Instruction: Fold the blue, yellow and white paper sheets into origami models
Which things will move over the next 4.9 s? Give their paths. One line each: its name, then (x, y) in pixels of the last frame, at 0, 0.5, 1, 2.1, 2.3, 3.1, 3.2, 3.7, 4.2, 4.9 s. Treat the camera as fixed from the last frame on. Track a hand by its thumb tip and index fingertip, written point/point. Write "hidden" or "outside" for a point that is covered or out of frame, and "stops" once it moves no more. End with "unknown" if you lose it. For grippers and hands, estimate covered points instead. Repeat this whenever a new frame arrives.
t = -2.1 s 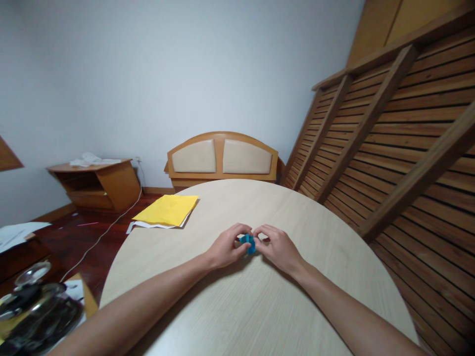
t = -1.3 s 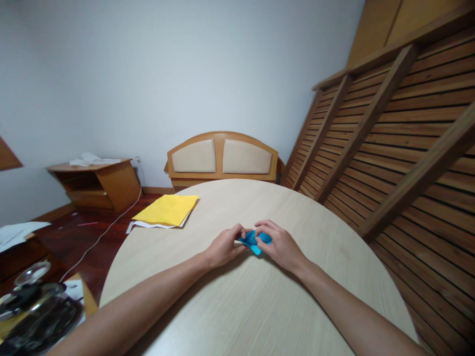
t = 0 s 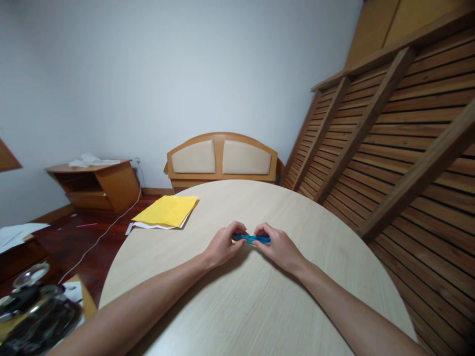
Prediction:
blue origami paper boat: (251, 239) (252, 238) (253, 236) (252, 239) (253, 236) (253, 234) (251, 233) (262, 208) (290, 199) (293, 202)
left hand: (245, 241)/(246, 233) (245, 238)/(251, 237) (245, 238)/(251, 232) (245, 240)/(252, 236) (244, 238)/(253, 232) (243, 239)/(249, 230) (242, 239)/(248, 229) (238, 239)/(238, 221) (244, 240)/(247, 228) (244, 241)/(247, 228)
right hand: (254, 241)/(254, 237) (255, 242)/(253, 237) (257, 239)/(253, 236) (255, 244)/(251, 241) (255, 241)/(250, 234) (259, 241)/(255, 236) (260, 240)/(258, 241) (272, 216)/(268, 216) (296, 207)/(293, 205) (300, 208)/(296, 204)

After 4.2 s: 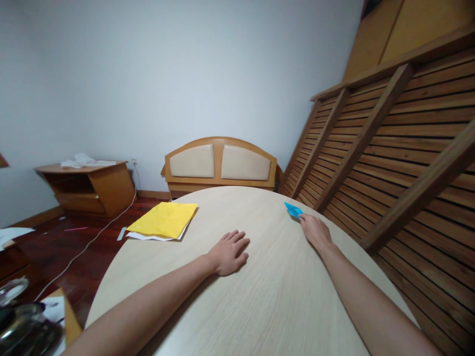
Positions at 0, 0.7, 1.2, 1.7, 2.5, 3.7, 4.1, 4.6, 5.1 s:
blue origami paper boat: (294, 211) (298, 214) (303, 216) stops
yellow paper sheet: (165, 220) (165, 220) (165, 220) (165, 220) (160, 220) (254, 259) (258, 264) (253, 258) (254, 257)
left hand: (247, 255)/(250, 241) (247, 256)/(250, 241) (242, 257)/(244, 243) (202, 224)/(196, 218) (197, 223)/(191, 224) (249, 263)/(245, 240) (253, 264)/(248, 242) (238, 248)/(236, 234) (249, 263)/(250, 245)
right hand: (300, 218)/(296, 216) (304, 220)/(300, 215) (255, 252)/(252, 241) (256, 253)/(252, 242) (256, 252)/(252, 242) (252, 255)/(249, 244) (257, 250)/(257, 235) (252, 261)/(247, 243) (257, 256)/(254, 239)

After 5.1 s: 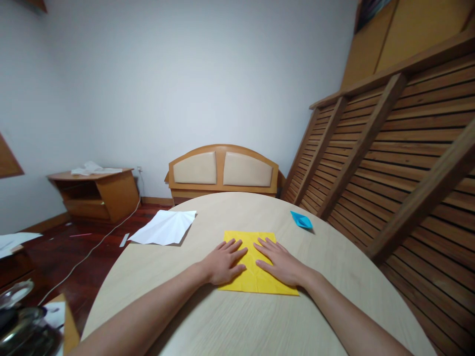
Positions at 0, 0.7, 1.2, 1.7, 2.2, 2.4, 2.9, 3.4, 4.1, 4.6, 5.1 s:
yellow paper sheet: (252, 261) (251, 257) (252, 252) (253, 247) (253, 240) (251, 244) (249, 247) (250, 252) (249, 251) (247, 250) (252, 244)
left hand: (247, 269)/(249, 251) (243, 291)/(251, 256) (240, 276)/(245, 257) (222, 253)/(232, 253) (228, 242)/(228, 234) (226, 243)/(222, 224) (245, 258)/(247, 248) (248, 267)/(251, 250) (246, 269)/(247, 253) (246, 265)/(240, 263) (235, 262)/(241, 255)
right hand: (256, 262)/(253, 245) (255, 281)/(250, 249) (263, 292)/(254, 251) (277, 276)/(266, 254) (272, 245)/(267, 246) (271, 242)/(269, 234) (269, 242)/(272, 226) (251, 259)/(251, 243) (251, 267)/(246, 250) (253, 264)/(246, 254) (262, 250)/(253, 248)

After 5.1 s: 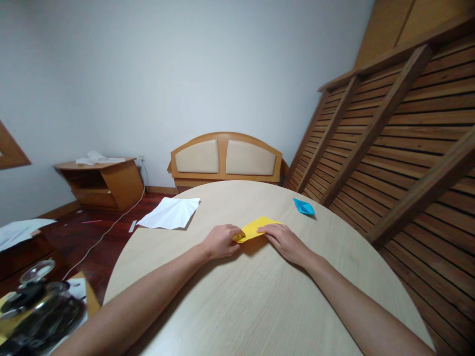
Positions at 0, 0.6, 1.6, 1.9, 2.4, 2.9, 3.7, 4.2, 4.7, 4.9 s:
yellow paper sheet: (255, 228) (254, 219) (254, 249) (257, 247) (253, 243) (257, 232) (255, 234) (257, 238) (260, 236) (261, 230)
left hand: (238, 245)/(245, 239) (245, 224)/(245, 224) (250, 232)/(248, 230) (251, 230)/(245, 232) (249, 225)/(244, 228) (250, 227)/(245, 227) (243, 226)/(243, 221) (244, 229)/(243, 228) (248, 236)/(250, 232) (246, 233)/(247, 234)
right hand: (265, 234)/(256, 232) (265, 219)/(256, 217) (254, 234)/(252, 219) (258, 225)/(255, 223) (253, 233)/(250, 226) (262, 224)/(263, 222) (262, 229)/(261, 212) (261, 232)/(259, 225) (265, 225)/(264, 226) (266, 222)/(264, 221)

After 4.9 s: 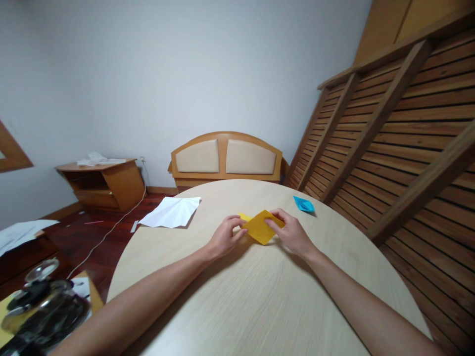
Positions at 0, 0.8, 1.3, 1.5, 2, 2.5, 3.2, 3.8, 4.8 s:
yellow paper sheet: (260, 227) (258, 224) (259, 223) (261, 223) (257, 223) (258, 227) (257, 231) (253, 228) (255, 237)
left hand: (246, 230)/(247, 231) (243, 227)/(245, 220) (244, 225)/(246, 217) (245, 227)/(250, 217) (240, 224)/(244, 224) (239, 223)/(246, 226) (244, 228)/(246, 224) (243, 229)/(246, 231) (248, 246)/(253, 249)
right hand: (266, 219)/(264, 218) (268, 221)/(266, 213) (271, 219)/(269, 207) (272, 218)/(271, 205) (269, 225)/(266, 216) (275, 222)/(271, 223) (267, 225)/(262, 224) (265, 225)/(261, 221) (270, 237)/(260, 238)

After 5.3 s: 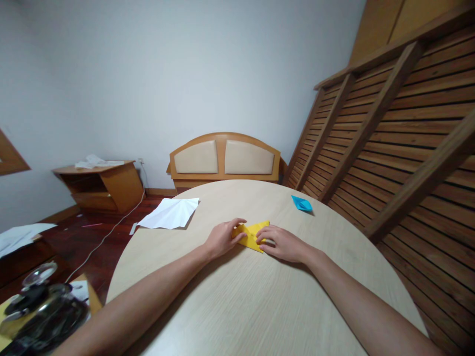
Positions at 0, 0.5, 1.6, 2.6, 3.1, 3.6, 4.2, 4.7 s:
yellow paper sheet: (252, 235) (251, 236) (249, 235) (251, 252) (251, 240) stops
left hand: (244, 235)/(246, 223) (242, 238)/(245, 240) (246, 239)/(247, 229) (248, 245)/(251, 244) (249, 252)/(250, 237) (247, 246)/(251, 237) (250, 247)/(250, 243) (255, 247)/(253, 238)
right hand: (261, 246)/(256, 245) (260, 249)/(251, 244) (254, 244)/(248, 238) (259, 245)/(254, 235) (262, 242)/(258, 239) (259, 240)/(257, 241) (253, 245)/(251, 247) (259, 237)/(256, 240)

